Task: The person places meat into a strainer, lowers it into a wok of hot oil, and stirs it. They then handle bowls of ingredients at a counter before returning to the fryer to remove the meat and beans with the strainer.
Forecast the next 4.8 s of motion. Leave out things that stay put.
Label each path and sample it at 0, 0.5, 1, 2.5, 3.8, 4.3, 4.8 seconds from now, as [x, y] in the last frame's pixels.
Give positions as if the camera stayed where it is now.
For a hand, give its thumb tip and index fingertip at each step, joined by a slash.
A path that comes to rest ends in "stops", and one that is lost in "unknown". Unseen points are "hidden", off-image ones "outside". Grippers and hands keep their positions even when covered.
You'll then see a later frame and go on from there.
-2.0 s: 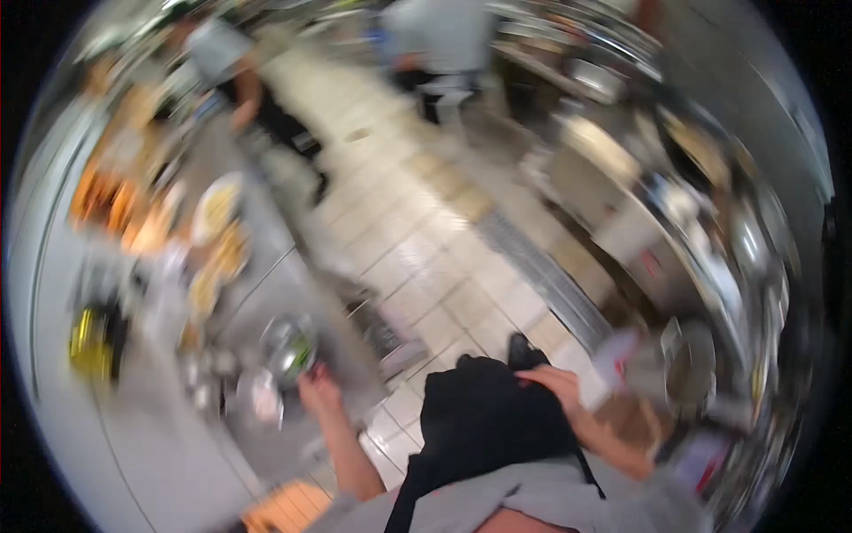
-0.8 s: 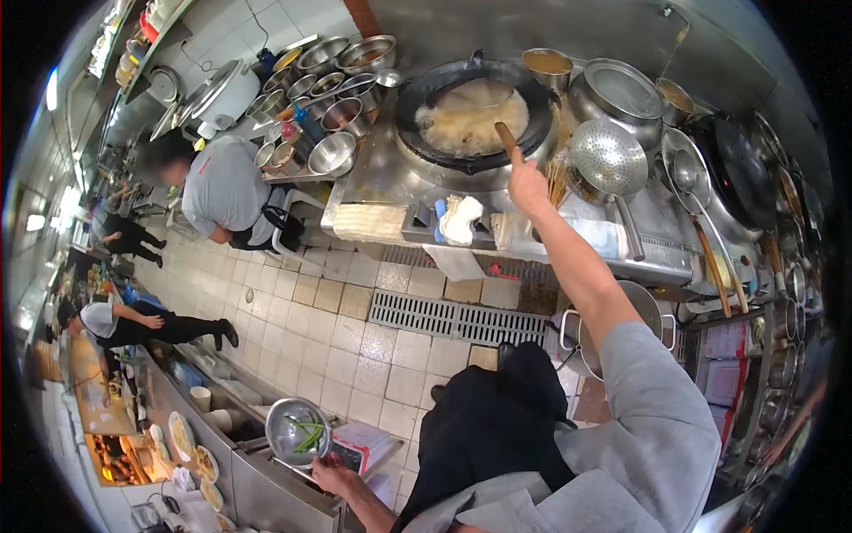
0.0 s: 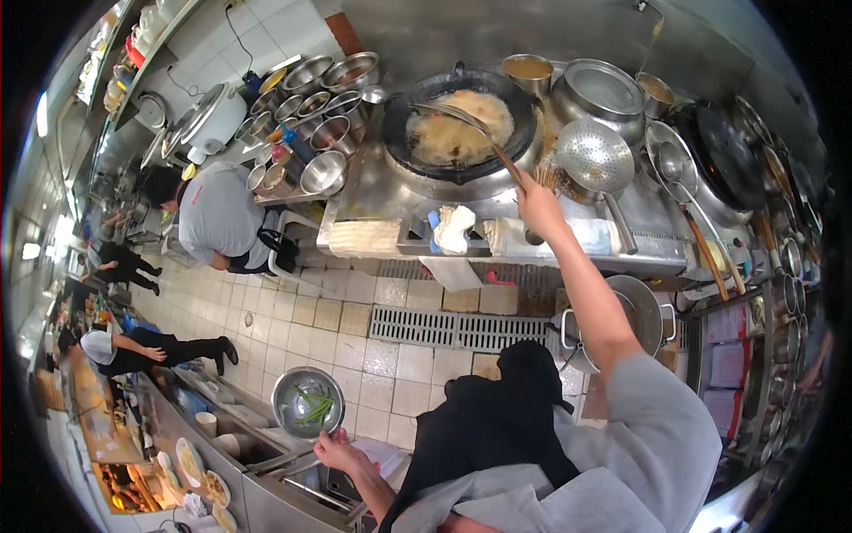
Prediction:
wire mesh strainer with wooden handle: [459, 117] [447, 119] [434, 121] [486, 105] [508, 115] [520, 112] [505, 116]
shiny steel mixing bowl: [307, 401] [305, 401] [303, 379] [326, 363] [465, 93] [452, 71] [375, 180]
bunch of green beans: [317, 405] [311, 402] [309, 382] [331, 365] [478, 119] [523, 108] [486, 114]
left hand: [322, 432]/[323, 434] [317, 431]/[319, 433] [313, 410]/[314, 413] [328, 394]/[329, 397] [463, 117]/[454, 118] [454, 93]/[446, 96] [372, 208]/[367, 218]
right hand: [521, 189]/[521, 172] [516, 197]/[516, 181] [506, 195]/[504, 177] [528, 189]/[525, 190] [554, 210]/[553, 209] [550, 187]/[551, 187] [506, 176]/[510, 177]

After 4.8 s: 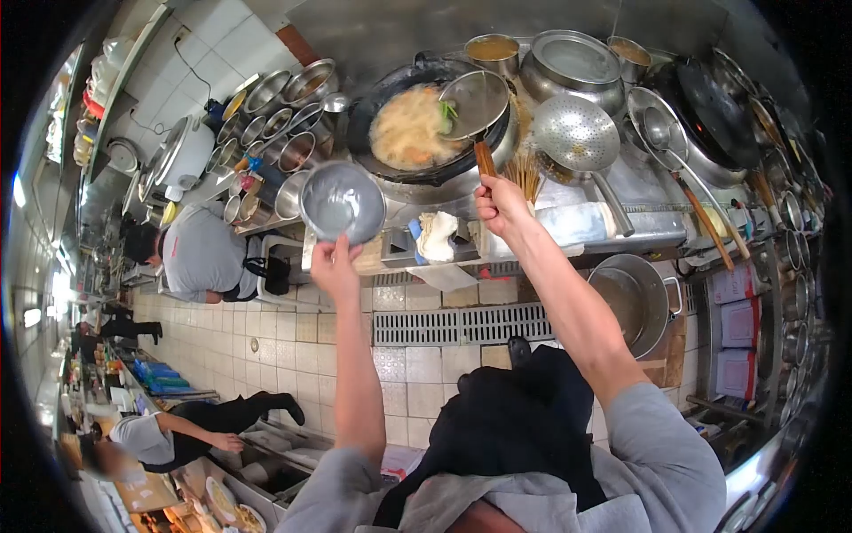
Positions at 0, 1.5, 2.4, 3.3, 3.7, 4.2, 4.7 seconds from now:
shiny steel mixing bowl: [342, 204] [320, 311] [333, 527] outside stops
bunch of green beans: [449, 113] [430, 129] hidden hidden hidden hidden hidden
left hand: [343, 237]/[340, 248] [317, 347]/[318, 353] outside [375, 526]/[376, 523] [355, 495]/[356, 494] [320, 495]/[321, 494] [281, 472]/[282, 472]
right hand: [481, 177]/[486, 178] [485, 221]/[494, 217] [503, 346]/[509, 337] [487, 360]/[494, 356] [450, 382]/[457, 377] [412, 391]/[419, 385] [355, 375]/[360, 370]

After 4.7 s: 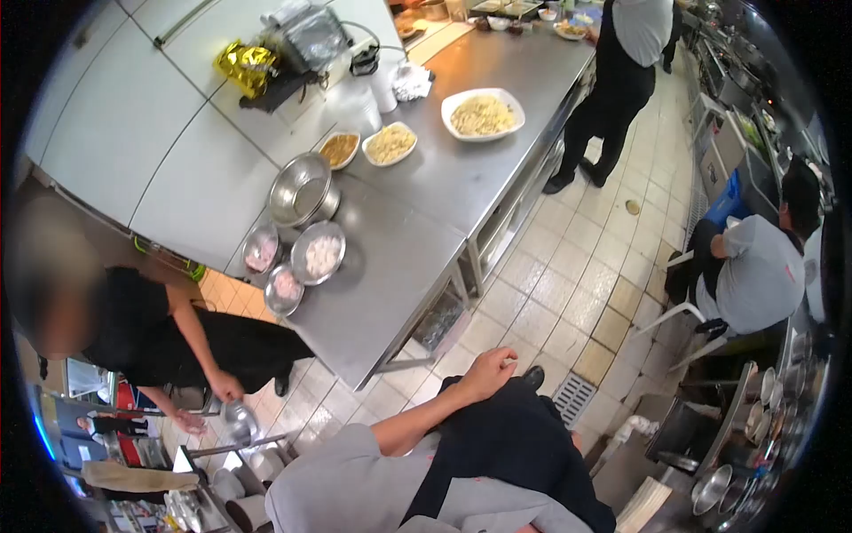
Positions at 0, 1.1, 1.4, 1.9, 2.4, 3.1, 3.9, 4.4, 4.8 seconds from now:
steel bowl of pale raw meat: [318, 253] [340, 267] [357, 295] stops
left hand: [516, 363]/[514, 356] [371, 275]/[359, 278] [395, 297]/[383, 301] [475, 293]/[453, 301] [577, 375]/[566, 384] [605, 380]/[600, 389] [600, 389]/[598, 398] [577, 400]/[577, 412] [599, 392]/[603, 403]
right hand: [561, 430]/[562, 432] [582, 294]/[584, 296] [573, 267]/[576, 269] [584, 250]/[588, 251] [572, 244]/[575, 245] [589, 254]/[589, 252] [567, 254]/[567, 253] [526, 258]/[527, 258] [485, 329]/[484, 328]

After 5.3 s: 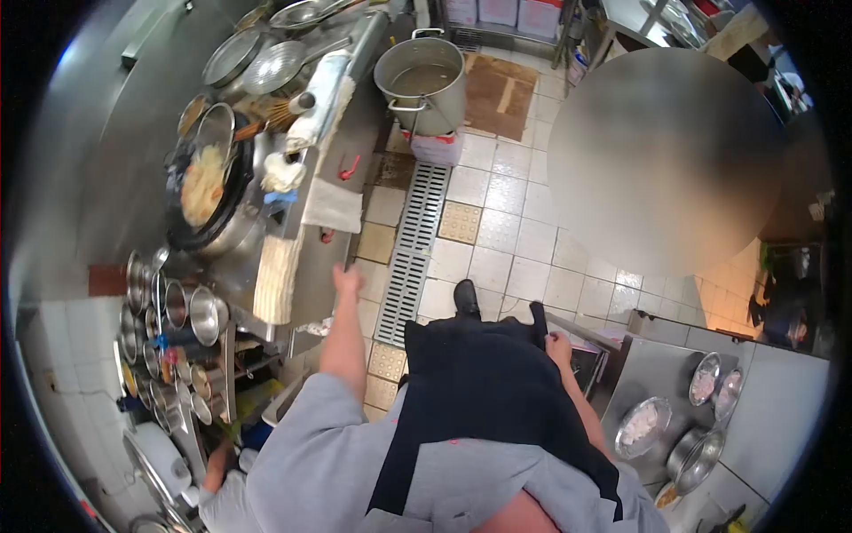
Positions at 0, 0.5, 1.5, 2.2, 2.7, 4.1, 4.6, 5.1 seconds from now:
left hand: [356, 266]/[340, 264] [318, 211]/[325, 221] [463, 121]/[462, 125] [480, 99]/[476, 110] [500, 64]/[498, 76] [513, 74]/[513, 89] [516, 72]/[516, 87] [510, 59]/[516, 74]
right hand: [547, 337]/[551, 334] [576, 277]/[577, 282] [588, 140]/[593, 153] [582, 52]/[586, 66] [586, 9]/[587, 13] [598, 23]/[604, 23] [598, 32]/[603, 35] [563, 21]/[570, 41]

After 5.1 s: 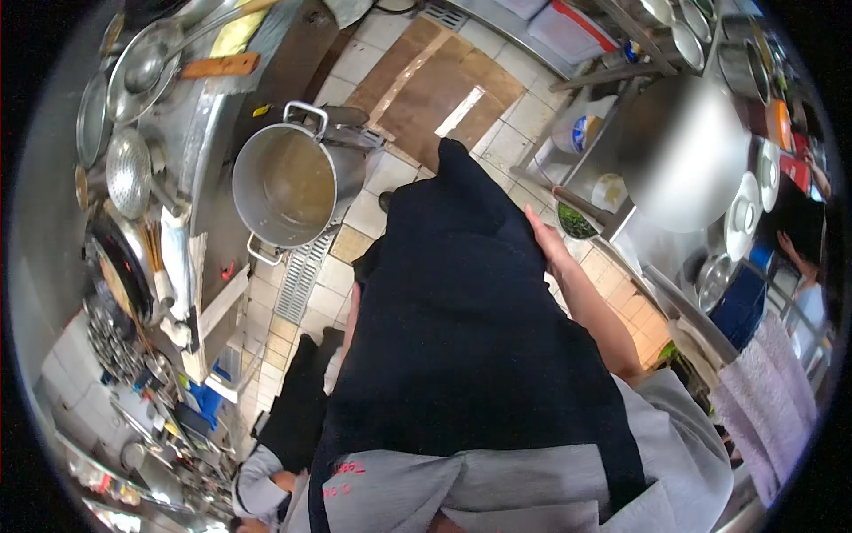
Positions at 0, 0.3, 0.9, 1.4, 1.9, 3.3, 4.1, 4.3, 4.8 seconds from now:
left hand: [369, 291]/[376, 296] [376, 271]/[365, 276] [359, 272]/[346, 265] [378, 283]/[375, 275] [370, 275]/[370, 265] [414, 349]/[434, 342] [382, 439]/[384, 436] [382, 428]/[382, 426] [424, 381]/[427, 379]
right hand: [529, 207]/[518, 228] [510, 195]/[516, 202] [478, 189]/[486, 160] [456, 219]/[463, 213] [472, 230]/[469, 233] [428, 206]/[427, 207] [202, 372]/[207, 359] [153, 362]/[164, 348] [137, 343]/[143, 348]

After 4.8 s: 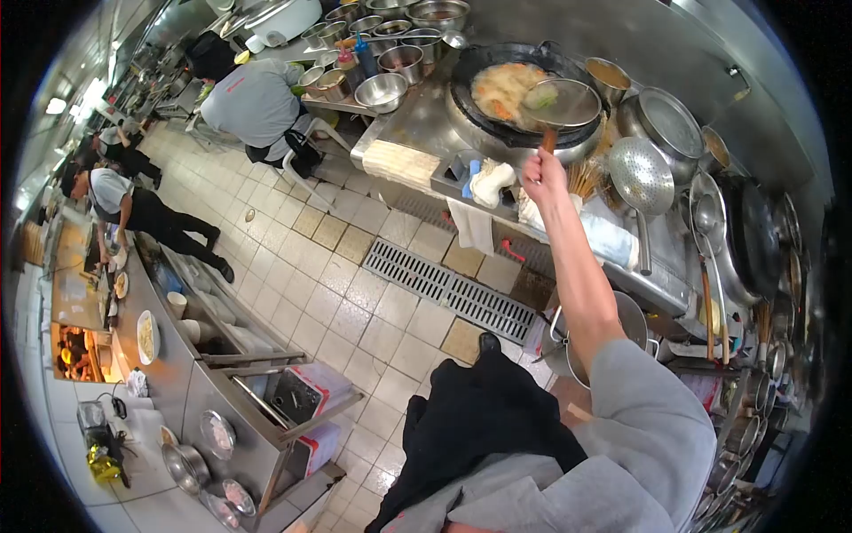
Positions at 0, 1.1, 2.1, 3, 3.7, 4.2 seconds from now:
wire mesh strainer with wooden handle: [560, 104] [553, 98] [551, 98] [400, 162] [173, 430] [158, 434]
bunch of green beans: [542, 97] [529, 84] [518, 90] [327, 217] [167, 485] [174, 495]
left hand: [405, 471]/[402, 470] [387, 411]/[382, 405] [378, 404]/[362, 396] [412, 465]/[398, 463] [425, 515]/[418, 516] [417, 513]/[412, 513]
right hand: [540, 146]/[539, 157] [565, 189]/[554, 185] [565, 189]/[554, 185] [512, 294]/[500, 284] [247, 474]/[248, 468] [214, 463]/[218, 461]

